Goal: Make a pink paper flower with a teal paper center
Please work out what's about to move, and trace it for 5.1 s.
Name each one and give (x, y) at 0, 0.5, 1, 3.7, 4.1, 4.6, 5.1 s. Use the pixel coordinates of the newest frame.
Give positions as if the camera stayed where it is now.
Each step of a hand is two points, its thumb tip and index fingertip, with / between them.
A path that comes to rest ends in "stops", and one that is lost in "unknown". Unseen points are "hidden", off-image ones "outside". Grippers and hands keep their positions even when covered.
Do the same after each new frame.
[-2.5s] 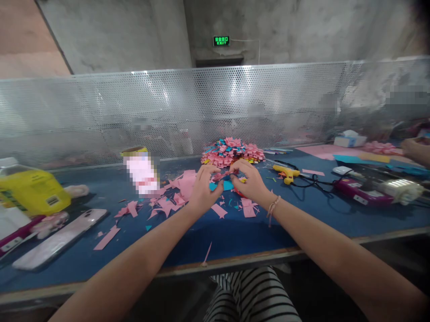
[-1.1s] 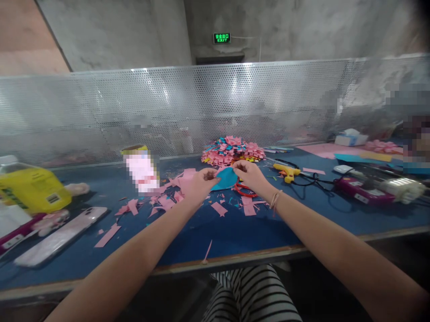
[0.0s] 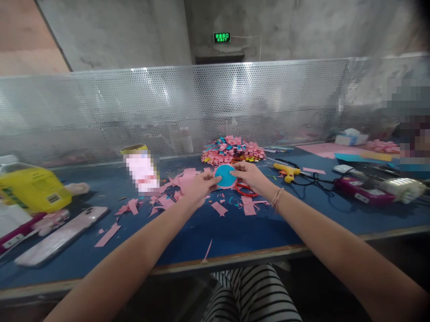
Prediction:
pink paper flower with teal center: (225, 175) (224, 177) (225, 180) (211, 178) stops
red and yellow handled scissors: (244, 190) (244, 190) (244, 190) (249, 180) (250, 174) (238, 177) (237, 177)
left hand: (222, 178)/(218, 179) (218, 174)/(216, 175) (220, 177)/(218, 173) (212, 174)/(208, 171) stops
right hand: (230, 173)/(230, 171) (230, 179)/(227, 168) (233, 177)/(230, 169) (250, 176)/(256, 181) (238, 176)/(244, 173) (232, 186)/(236, 180) (231, 187)/(236, 180)

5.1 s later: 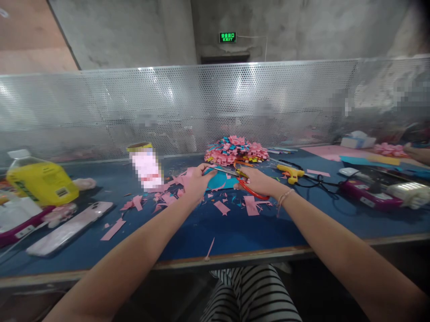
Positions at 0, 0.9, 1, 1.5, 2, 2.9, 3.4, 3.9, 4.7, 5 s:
pink paper flower with teal center: (215, 178) (216, 177) (216, 177) (217, 172) (216, 169) stops
right hand: (234, 186)/(239, 180) (233, 184)/(246, 184) (234, 183)/(246, 182) stops

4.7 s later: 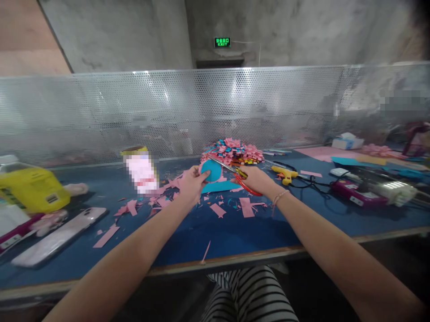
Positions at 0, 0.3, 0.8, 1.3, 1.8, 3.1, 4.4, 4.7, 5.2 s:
pink paper flower with teal center: (210, 171) (211, 172) (213, 174) (210, 172) (213, 175) (211, 175) (225, 177) (224, 177) (220, 180)
red and yellow handled scissors: (238, 173) (239, 173) (239, 173) (239, 172) (239, 172) (243, 167) (248, 190) stops
left hand: (212, 172)/(204, 170) (212, 172)/(204, 171) (215, 174)/(206, 171) (211, 172)/(202, 172) (214, 174)/(206, 172) (213, 173)/(206, 169) (217, 179)/(217, 184) (217, 178)/(216, 183) (216, 174)/(214, 178)
right hand: (231, 181)/(241, 179) (231, 183)/(240, 179) (231, 184)/(238, 176) (231, 184)/(239, 173) (231, 184)/(238, 173) (239, 175)/(246, 174) (232, 182)/(229, 177) (231, 181)/(228, 176) (228, 178)/(229, 180)

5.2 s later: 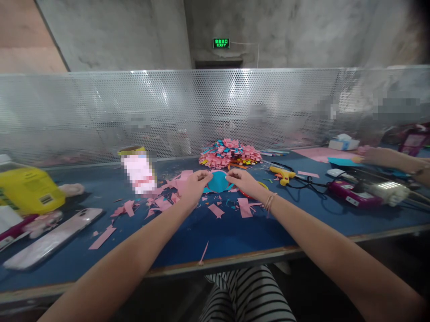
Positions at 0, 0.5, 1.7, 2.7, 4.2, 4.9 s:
pink paper flower with teal center: (218, 181) (219, 174) (219, 183) (239, 169) (223, 184) (217, 200)
right hand: (226, 178)/(227, 181) (230, 173)/(228, 175) (224, 182)/(225, 180) (247, 165)/(252, 167) (229, 182)/(236, 186) (242, 185)/(241, 185)

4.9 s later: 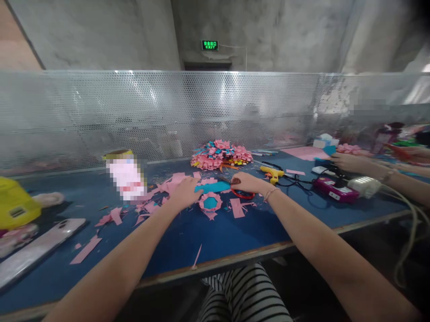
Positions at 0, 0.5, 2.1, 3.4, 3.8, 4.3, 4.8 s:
pink paper flower with teal center: (210, 203) (210, 203) (223, 183) (213, 185) (212, 183) stops
red and yellow handled scissors: (241, 191) (239, 173) (242, 183) stops
teal paper strip: (213, 187) (199, 160) (209, 176) stops
pink paper rectangle: hidden hidden (192, 180) (208, 197) stops
left hand: (201, 191)/(202, 186) (189, 181)/(188, 179) (184, 183)/(188, 182) (202, 179)/(205, 180) (204, 184)/(210, 182) (213, 186)/(214, 184) (209, 181)/(210, 183)
right hand: (234, 187)/(233, 187) (242, 181)/(237, 178) (233, 188)/(227, 185) (218, 181)/(215, 177) (216, 190)/(212, 180) (220, 181)/(215, 184) (217, 182)/(215, 182)

